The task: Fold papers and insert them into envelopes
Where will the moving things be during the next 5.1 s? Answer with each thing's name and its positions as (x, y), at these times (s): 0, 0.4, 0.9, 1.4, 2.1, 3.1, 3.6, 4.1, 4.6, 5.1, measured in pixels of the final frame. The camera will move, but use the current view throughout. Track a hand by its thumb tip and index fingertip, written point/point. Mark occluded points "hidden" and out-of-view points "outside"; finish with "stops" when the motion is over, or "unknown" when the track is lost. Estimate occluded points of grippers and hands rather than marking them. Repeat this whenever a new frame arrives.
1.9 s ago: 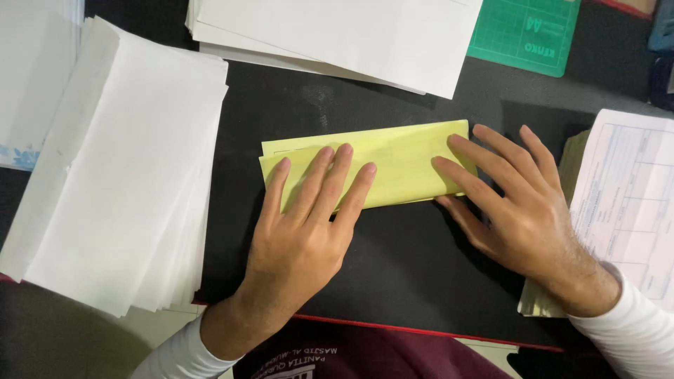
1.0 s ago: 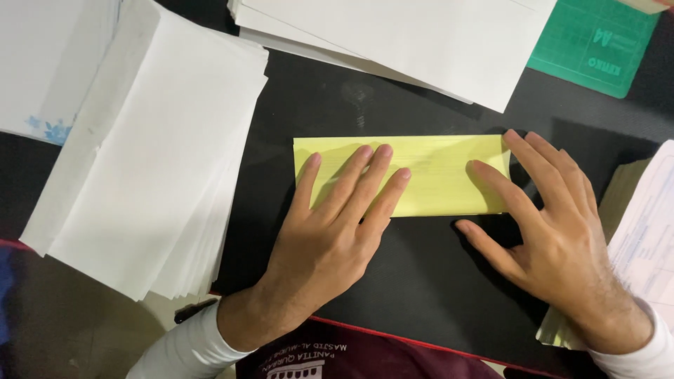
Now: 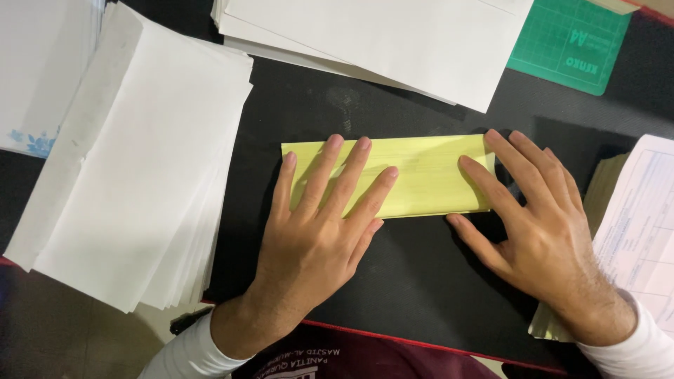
folded yellow paper: (388, 178) (389, 177) (387, 177) (389, 178) (390, 178) (386, 184) (369, 190) (368, 182) (382, 183) (385, 181)
left hand: (380, 212)/(394, 169) (378, 214)/(393, 167) (380, 221)/(392, 168) (383, 221)/(393, 166) (385, 218)/(395, 168) (309, 220)/(364, 171) (291, 196)/(320, 151) (311, 208)/(354, 181) (293, 208)/(351, 185) (288, 207)/(353, 180)
right hand: (453, 211)/(465, 163) (453, 211)/(465, 163) (450, 210)/(464, 164) (452, 210)/(469, 166) (457, 208)/(478, 169) (390, 218)/(483, 217) (332, 216)/(455, 211) (338, 225)/(436, 179) (435, 218)/(517, 168) (476, 218)/(532, 189)

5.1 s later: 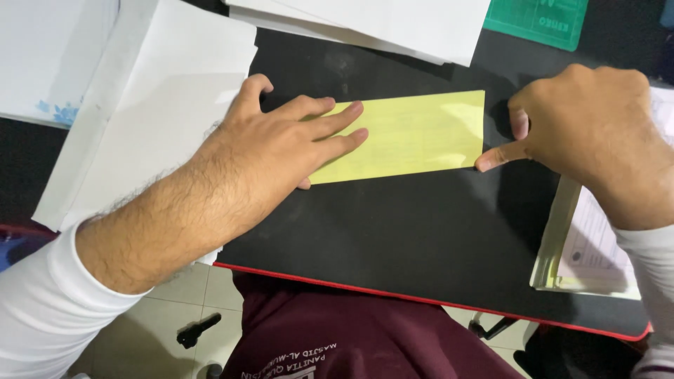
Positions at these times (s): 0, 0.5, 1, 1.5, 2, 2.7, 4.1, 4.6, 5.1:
folded yellow paper: (390, 137) (391, 144) (398, 161) (390, 67) (438, 123) (460, 138) (482, 107) (469, 135) (456, 124)
white envelope: (369, 19) (369, 19) outside (430, 110) (407, 159) (425, 171) (372, 163) (376, 168) (385, 171)
left hand: (300, 164)/(360, 129) (344, 85)/(380, 14) outside/(381, 3) (406, 154)/(397, 152) (391, 113)/(418, 115) (436, 95)/(419, 119) (426, 165)/(430, 197) (412, 149)/(413, 171) (432, 156)/(434, 178)
right hand: (477, 170)/(527, 140) (442, 157)/(459, 95) (442, 164)/(457, 136) (481, 114)/(454, 122) (472, 143)/(436, 126) (477, 133)/(435, 134) (507, 108)/(499, 100) (478, 124)/(466, 98) (460, 127)/(458, 99)

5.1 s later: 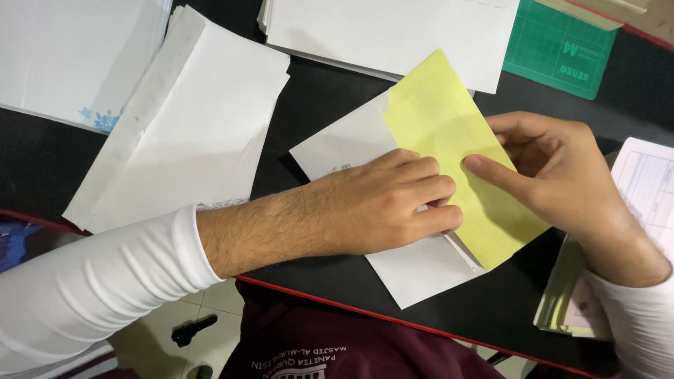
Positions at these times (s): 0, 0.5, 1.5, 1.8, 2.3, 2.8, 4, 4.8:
folded yellow paper: (463, 160) (465, 159) (449, 146) (451, 133) (445, 129) (407, 103) hidden hidden
white envelope: (390, 200) (396, 188) (413, 184) (428, 192) (422, 167) (421, 142) (432, 196) (180, 156)
left hand: (436, 192)/(436, 213) (437, 194)/(440, 215) (461, 179)/(454, 209) (480, 177)/(467, 206) (486, 183)/(462, 213) (467, 158)/(465, 182) (373, 160)/(429, 153) (161, 311)/(55, 187)
right hand: (467, 164)/(467, 136) (480, 149)/(477, 132) (471, 152)/(469, 153) (474, 165)/(469, 165) (460, 198)/(452, 190) (496, 175)/(488, 107) (485, 183)/(488, 143) (204, 51)/(206, 46)

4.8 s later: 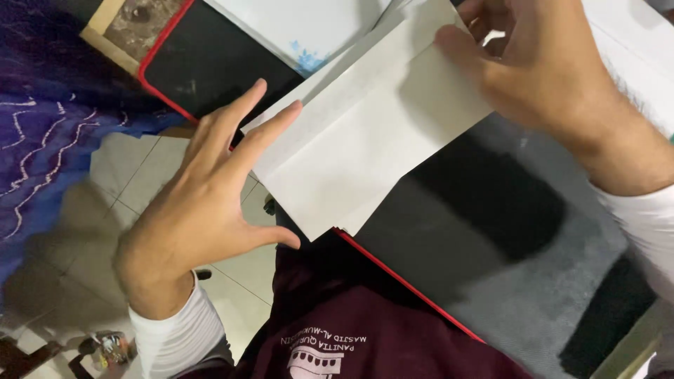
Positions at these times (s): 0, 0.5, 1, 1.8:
white envelope: (369, 121) (373, 131) (380, 125) (387, 117)
left hand: (299, 254)/(294, 110) (293, 228)/(301, 151) (393, 256)/(350, 110) (384, 203)/(368, 110)
right hand: (450, 41)/(458, 38) (455, 176)/(403, 27) (435, 146)/(408, 10) (380, 156)/(347, 91)

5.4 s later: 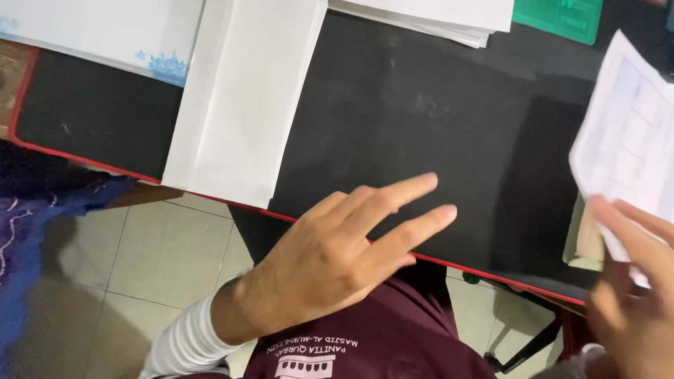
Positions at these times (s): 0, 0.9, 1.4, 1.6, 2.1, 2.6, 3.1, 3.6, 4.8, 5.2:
pink printed form: (632, 153) (456, 188) (416, 171) (438, 180) (461, 179) (463, 180) (470, 173) (490, 181) (431, 141) (441, 134)
left hand: (417, 249)/(445, 210) (298, 214)/(293, 205) (300, 148)/(279, 104) (339, 163)/(268, 65) (463, 309)/(489, 193) (420, 261)/(430, 257) (409, 234)/(420, 233) (381, 211)/(384, 166) (361, 183)/(359, 126) (408, 162)/(351, 82)
right hand: (622, 264)/(596, 207) (561, 223)/(581, 166) (576, 228)/(634, 152) (584, 216)/outside (585, 205)/(595, 178) (604, 208)/(621, 179) (594, 211)/(605, 199) (628, 205)/(632, 173) (477, 99)/(492, 50) (490, 97)/(493, 64)

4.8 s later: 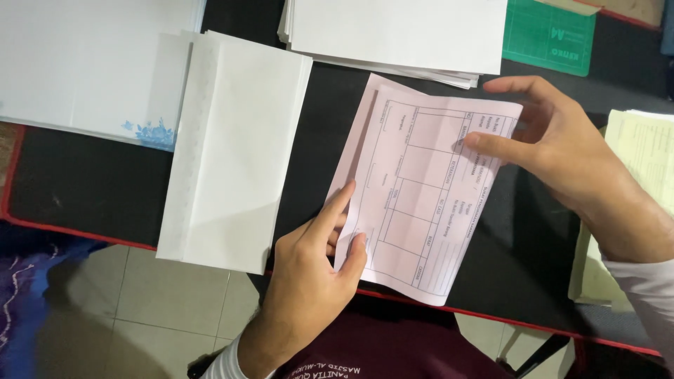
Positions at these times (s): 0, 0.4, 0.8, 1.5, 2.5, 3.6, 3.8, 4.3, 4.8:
pink printed form: (427, 192) (436, 190) (445, 216) (442, 238) (449, 185) (437, 173) (435, 170) (438, 172) (442, 174)
left hand: (358, 237)/(351, 183) (402, 234)/(339, 152) (400, 195)/(379, 127) (399, 213)/(420, 150) (359, 206)/(368, 156) (376, 127)/(393, 97) (372, 126)/(392, 96) (371, 126)/(388, 104) (366, 121)/(387, 107)
right hand: (472, 146)/(484, 93) (485, 143)/(485, 108) (510, 164)/(500, 132) (451, 152)/(449, 152) (527, 69)/(532, 56) (519, 123)/(526, 98) (516, 119)/(511, 107) stops

